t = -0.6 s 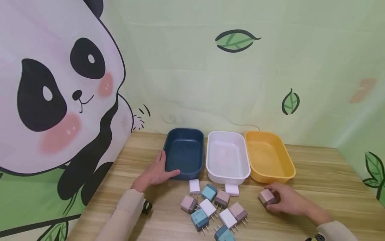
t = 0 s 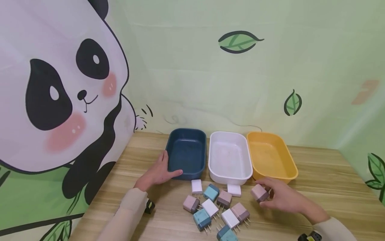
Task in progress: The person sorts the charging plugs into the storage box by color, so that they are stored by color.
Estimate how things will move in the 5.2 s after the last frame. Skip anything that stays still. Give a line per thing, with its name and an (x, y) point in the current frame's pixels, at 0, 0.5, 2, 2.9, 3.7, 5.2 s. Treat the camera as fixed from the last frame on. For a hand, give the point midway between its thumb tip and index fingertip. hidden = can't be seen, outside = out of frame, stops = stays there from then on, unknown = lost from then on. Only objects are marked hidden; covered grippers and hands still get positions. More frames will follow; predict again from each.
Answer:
pink charging plug: (260, 193) (245, 185) (215, 167) (198, 158) (197, 150) (194, 152)
right hand: (249, 189) (236, 181) (208, 164) (194, 154) (193, 148) (202, 145)

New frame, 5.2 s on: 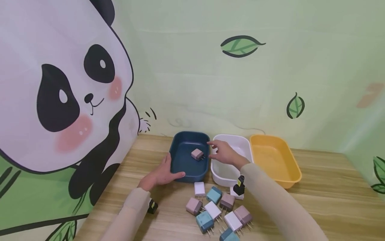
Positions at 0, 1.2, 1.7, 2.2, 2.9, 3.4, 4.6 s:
pink charging plug: (243, 215) (243, 215) (243, 215) (243, 215) (244, 215) (247, 210) (246, 198)
right hand: (205, 147) (236, 190) (236, 203) (235, 207) (236, 209) (240, 204) (239, 192)

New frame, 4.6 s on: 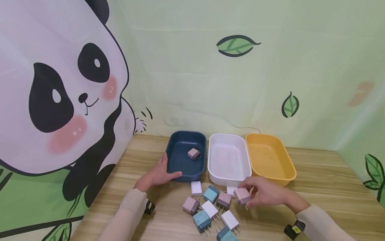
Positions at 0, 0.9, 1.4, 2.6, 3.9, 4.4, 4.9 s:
pink charging plug: (242, 196) (237, 185) (229, 179) (209, 169) (199, 162) stops
right hand: (235, 191) (231, 182) (223, 176) (205, 166) (195, 159) stops

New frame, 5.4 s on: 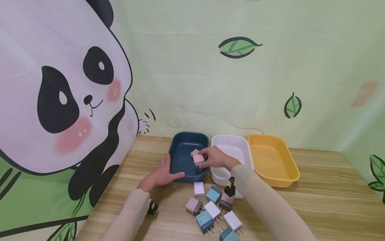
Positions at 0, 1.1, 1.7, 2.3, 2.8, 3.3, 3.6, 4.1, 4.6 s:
right hand: (195, 157) (200, 154) (213, 162) (222, 175) (224, 184) (224, 191) (223, 194) (219, 194) (218, 195)

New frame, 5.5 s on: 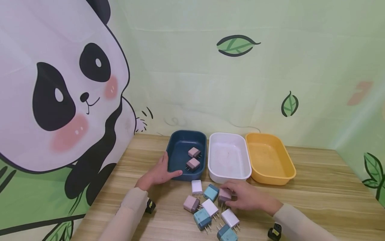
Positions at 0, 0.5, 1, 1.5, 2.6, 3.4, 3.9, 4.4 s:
pink charging plug: (224, 195) (225, 193) (224, 194) (221, 192) (217, 186) (214, 179) (209, 173) (205, 165)
right hand: (218, 190) (218, 188) (217, 189) (216, 188) (212, 182) (208, 175) (204, 169) (201, 162)

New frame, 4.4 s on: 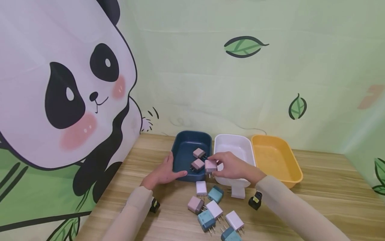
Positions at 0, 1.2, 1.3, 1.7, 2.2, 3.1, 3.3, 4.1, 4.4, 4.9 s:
pink charging plug: (211, 166) (204, 153) (203, 152) (199, 151) (195, 152) (183, 150) stops
right hand: (206, 163) (199, 151) (199, 150) (196, 149) (191, 150) (192, 144) (194, 145) (203, 163) (202, 172) (198, 185)

